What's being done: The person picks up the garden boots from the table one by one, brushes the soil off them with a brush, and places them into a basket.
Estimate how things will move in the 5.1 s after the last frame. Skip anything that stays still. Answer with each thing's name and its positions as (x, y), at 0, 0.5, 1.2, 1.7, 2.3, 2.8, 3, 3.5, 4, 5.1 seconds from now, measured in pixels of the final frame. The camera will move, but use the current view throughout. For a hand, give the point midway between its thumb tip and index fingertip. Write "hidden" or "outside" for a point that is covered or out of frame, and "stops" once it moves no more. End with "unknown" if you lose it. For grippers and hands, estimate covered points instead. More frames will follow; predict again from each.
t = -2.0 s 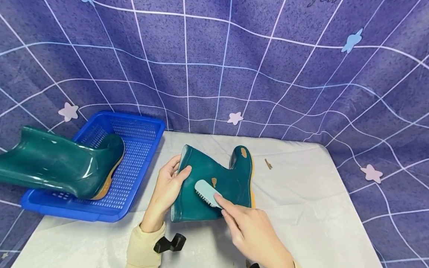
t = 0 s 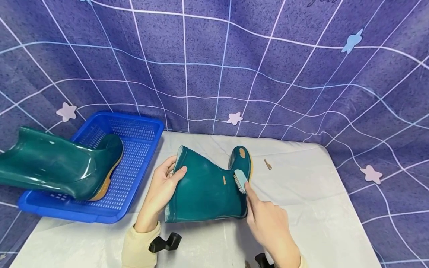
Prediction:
green rubber garden boot: (209, 190) (208, 190) (208, 190) (208, 190) (208, 190) (208, 190) (208, 191) (208, 191) (208, 191) (205, 198)
light blue scrub brush: (242, 184) (237, 184) (239, 179) (236, 180) (247, 179) (266, 181) (256, 188) (265, 174) (251, 171) (240, 172)
right hand: (239, 190) (235, 191) (238, 186) (238, 186) (249, 186) (264, 187) (258, 190) (264, 180) (249, 173) (241, 174)

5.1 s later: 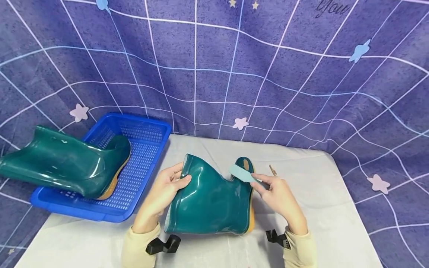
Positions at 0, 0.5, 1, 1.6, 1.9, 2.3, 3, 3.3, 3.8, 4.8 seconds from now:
light blue scrub brush: (245, 176) (248, 176) (264, 163) (245, 177) (271, 165) (242, 177) (250, 170) (243, 173) (256, 165) (242, 174)
right hand: (247, 179) (250, 179) (265, 168) (248, 179) (271, 169) (245, 179) (254, 173) (247, 175) (258, 169) (248, 174)

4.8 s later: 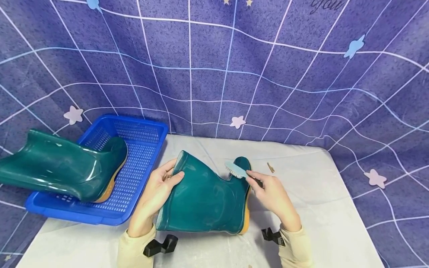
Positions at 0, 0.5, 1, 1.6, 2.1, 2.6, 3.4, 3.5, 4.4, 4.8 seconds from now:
green rubber garden boot: (206, 199) (206, 199) (208, 199) (209, 199) (222, 196) (219, 202) (225, 202) (224, 199) (218, 189) (214, 184)
light blue scrub brush: (240, 173) (260, 163) (272, 166) (226, 182) (240, 173) (230, 186) (263, 158) (265, 158) (252, 158) (230, 168)
left hand: (180, 166) (181, 166) (183, 166) (183, 165) (202, 172) (199, 174) (209, 173) (204, 175) (194, 170) (187, 166)
right hand: (245, 172) (261, 167) (270, 170) (232, 184) (244, 179) (237, 188) (268, 168) (270, 168) (255, 170) (236, 176)

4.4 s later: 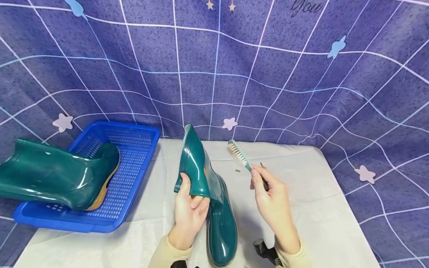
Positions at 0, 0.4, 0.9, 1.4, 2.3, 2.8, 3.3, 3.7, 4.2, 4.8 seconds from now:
green rubber garden boot: (209, 191) (205, 187) (204, 182) (201, 175) (197, 173) stops
light blue scrub brush: (242, 159) (219, 170) (219, 167) (213, 168) (201, 171) (203, 171) (206, 167) (201, 169) (211, 167) (210, 168)
left hand: (185, 173) (177, 169) (176, 163) (178, 161) (176, 162) stops
right hand: (245, 170) (226, 177) (224, 177) (219, 179) (205, 181) (207, 181) (208, 180) (205, 183) (211, 178) (210, 178)

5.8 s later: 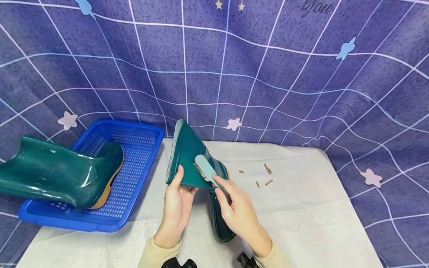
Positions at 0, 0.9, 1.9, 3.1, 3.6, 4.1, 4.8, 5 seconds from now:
light blue scrub brush: (208, 171) (208, 172) (209, 172) (219, 172) (219, 172) (218, 171) (228, 179) (221, 172)
right hand: (210, 183) (213, 182) (214, 181) (221, 182) (220, 182) (220, 181) (227, 184) (223, 181)

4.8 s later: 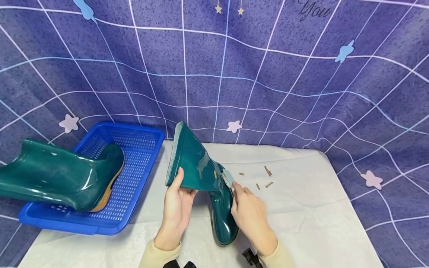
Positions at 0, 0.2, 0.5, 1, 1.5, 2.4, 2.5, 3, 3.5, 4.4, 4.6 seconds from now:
green rubber garden boot: (204, 177) (203, 177) (203, 177) (202, 177) (203, 177) (203, 178) (203, 178) (207, 180) (219, 192) (209, 202) (203, 203)
light blue scrub brush: (229, 181) (221, 174) (226, 179) (222, 178) (224, 178) (243, 175) (232, 182) (231, 171) hidden hidden hidden
left hand: (181, 163) (181, 163) (181, 164) (180, 163) (180, 164) (180, 164) (180, 164) (187, 167) (217, 189) (188, 180) (181, 180)
right hand: (227, 186) (223, 184) (224, 187) (222, 185) (225, 185) (243, 182) (238, 185) (236, 177) (230, 182) (234, 193) (233, 191)

